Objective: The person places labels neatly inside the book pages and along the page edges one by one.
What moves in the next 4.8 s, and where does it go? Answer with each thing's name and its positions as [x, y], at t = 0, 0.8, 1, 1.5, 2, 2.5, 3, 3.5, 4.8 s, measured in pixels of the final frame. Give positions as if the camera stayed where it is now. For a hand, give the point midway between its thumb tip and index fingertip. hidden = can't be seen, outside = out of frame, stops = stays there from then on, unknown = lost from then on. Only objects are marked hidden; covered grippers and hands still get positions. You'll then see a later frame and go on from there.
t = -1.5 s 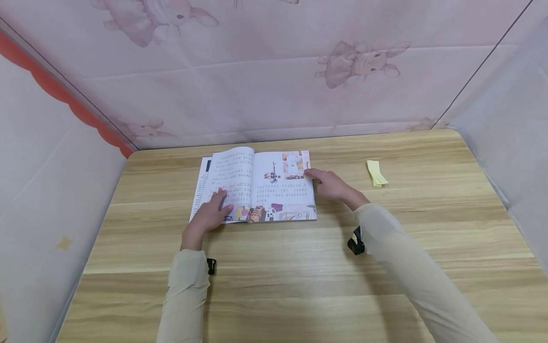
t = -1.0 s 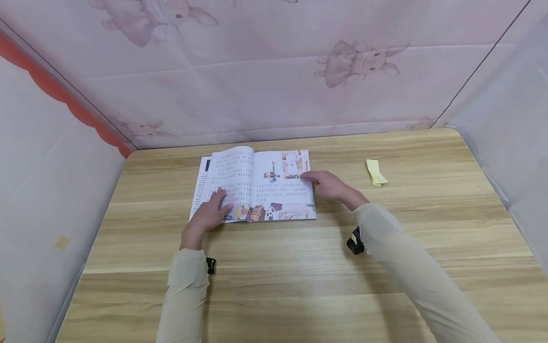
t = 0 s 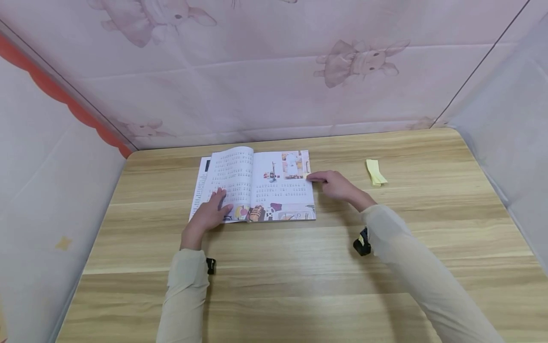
right hand: [312, 182] [311, 179] [314, 175] [338, 162] [363, 161] [375, 168] [375, 173] stops

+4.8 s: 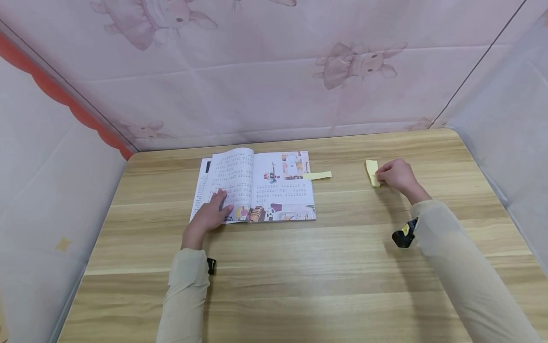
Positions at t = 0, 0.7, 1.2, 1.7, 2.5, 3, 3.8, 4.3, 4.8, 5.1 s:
yellow sticky label strip: [374, 172] [374, 172] [373, 171] [375, 170] [376, 170] [377, 170] [379, 167] [382, 165] stops
right hand: [373, 176] [373, 172] [371, 173] [373, 171] [375, 170] [374, 171] [374, 169] [376, 166] stops

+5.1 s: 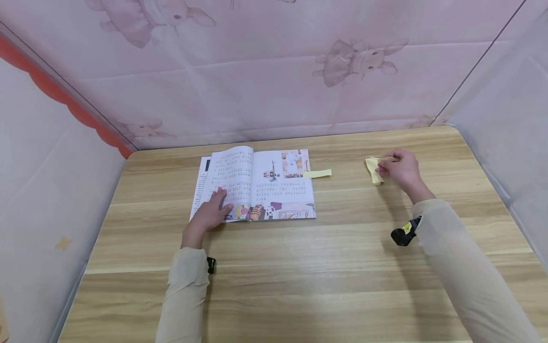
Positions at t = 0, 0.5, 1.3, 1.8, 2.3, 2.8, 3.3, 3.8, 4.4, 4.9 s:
yellow sticky label strip: [381, 160] [373, 163] [361, 166] [349, 169] [338, 174] [332, 178] [328, 181] [321, 181] [317, 182] [316, 182]
right hand: [377, 161] [370, 164] [361, 167] [349, 170] [339, 173] [333, 176] [328, 180] [320, 180] [316, 180] [314, 181]

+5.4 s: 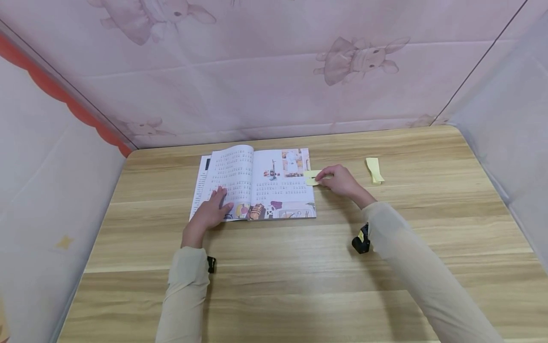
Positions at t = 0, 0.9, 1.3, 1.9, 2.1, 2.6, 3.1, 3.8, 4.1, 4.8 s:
right hand: [314, 181] [310, 184] [310, 184] [331, 168] [328, 163] [310, 180] [309, 184] [314, 183] [310, 183] [310, 186]

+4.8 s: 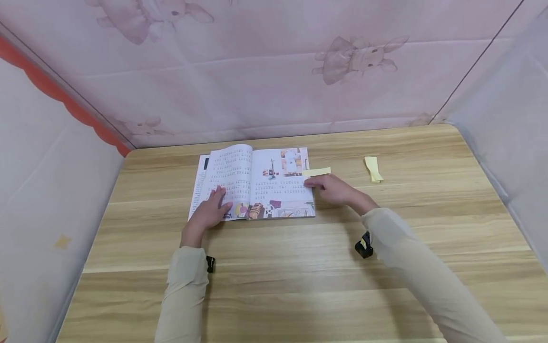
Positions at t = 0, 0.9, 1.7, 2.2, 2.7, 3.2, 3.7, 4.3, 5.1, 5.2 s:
right hand: [309, 186] [308, 182] [309, 187] [315, 183] [330, 169] [361, 161] [372, 167] [372, 173] stops

